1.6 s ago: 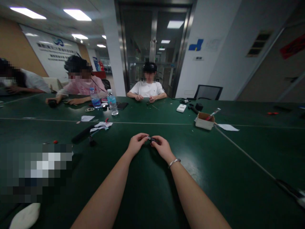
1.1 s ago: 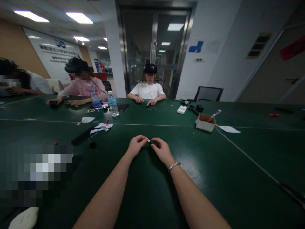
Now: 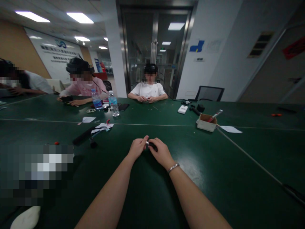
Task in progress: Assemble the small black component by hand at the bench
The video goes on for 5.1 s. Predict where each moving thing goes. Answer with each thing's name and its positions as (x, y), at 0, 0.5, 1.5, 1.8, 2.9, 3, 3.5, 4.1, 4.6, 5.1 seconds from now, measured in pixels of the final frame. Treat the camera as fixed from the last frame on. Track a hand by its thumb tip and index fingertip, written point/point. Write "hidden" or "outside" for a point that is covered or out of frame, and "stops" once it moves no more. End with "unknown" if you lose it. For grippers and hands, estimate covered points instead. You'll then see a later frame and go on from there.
left hand: (147, 136)/(145, 148) (150, 141)/(152, 138) (149, 139)/(146, 145) (148, 138)/(146, 147) (148, 139)/(149, 139) stops

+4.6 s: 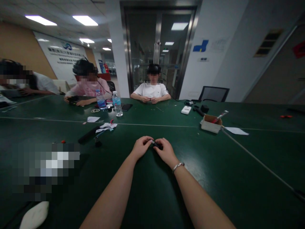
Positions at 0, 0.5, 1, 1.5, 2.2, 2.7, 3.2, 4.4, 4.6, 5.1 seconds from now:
small black plastic component: (158, 145) (158, 145) (158, 146) (158, 146) (158, 146) (158, 145) (158, 145) (172, 144) (191, 145) (210, 150)
right hand: (155, 147)/(154, 143) (156, 147)/(154, 143) (155, 147)/(154, 143) (155, 147)/(154, 143) (155, 147)/(154, 143) (155, 147)/(154, 143) (155, 147)/(154, 143) (169, 146)/(170, 144) (188, 146)/(190, 144) (179, 141)/(180, 132)

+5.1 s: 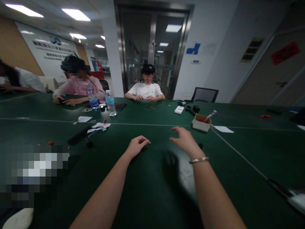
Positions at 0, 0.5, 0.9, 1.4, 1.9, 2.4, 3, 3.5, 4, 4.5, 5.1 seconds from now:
small black plastic component: (200, 146) (200, 146) (200, 146) (201, 147) (206, 148) (212, 150) stops
small silver screw: (149, 142) (158, 139) (208, 138) (204, 143) (209, 144) (215, 145) stops
small black plastic component: (90, 144) (90, 144) (103, 144) (122, 144) (139, 143) (148, 143) (150, 140) stops
left hand: (148, 140)/(149, 141) (148, 138)/(147, 141) (101, 132)/(94, 128) (98, 139)/(98, 136) (143, 146)/(144, 144) (147, 140)/(146, 136) (147, 138)/(146, 138) (147, 137)/(146, 139) (146, 135)/(144, 142) stops
right hand: (171, 139)/(172, 131) (160, 139)/(159, 139) (205, 139)/(207, 138) (201, 144)/(203, 143) unknown

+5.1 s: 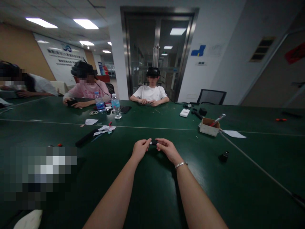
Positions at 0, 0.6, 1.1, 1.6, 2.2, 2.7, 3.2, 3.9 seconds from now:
left hand: (151, 139)/(149, 147) (152, 144)/(152, 140) (153, 143)/(151, 145) (151, 140)/(149, 148) (150, 139)/(149, 147) (151, 140)/(152, 140) stops

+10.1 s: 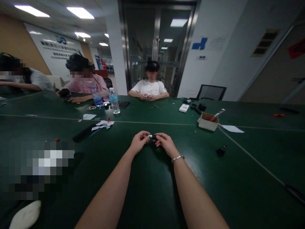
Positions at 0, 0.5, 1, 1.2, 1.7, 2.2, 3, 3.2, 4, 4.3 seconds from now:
left hand: (150, 137)/(150, 134) (150, 136)/(149, 135) (149, 134)/(148, 141) (148, 134)/(147, 142) (148, 134)/(148, 139) (150, 136)/(150, 135) (149, 134)/(148, 141) (148, 133)/(147, 141) (150, 136)/(150, 137) (150, 136)/(150, 137)

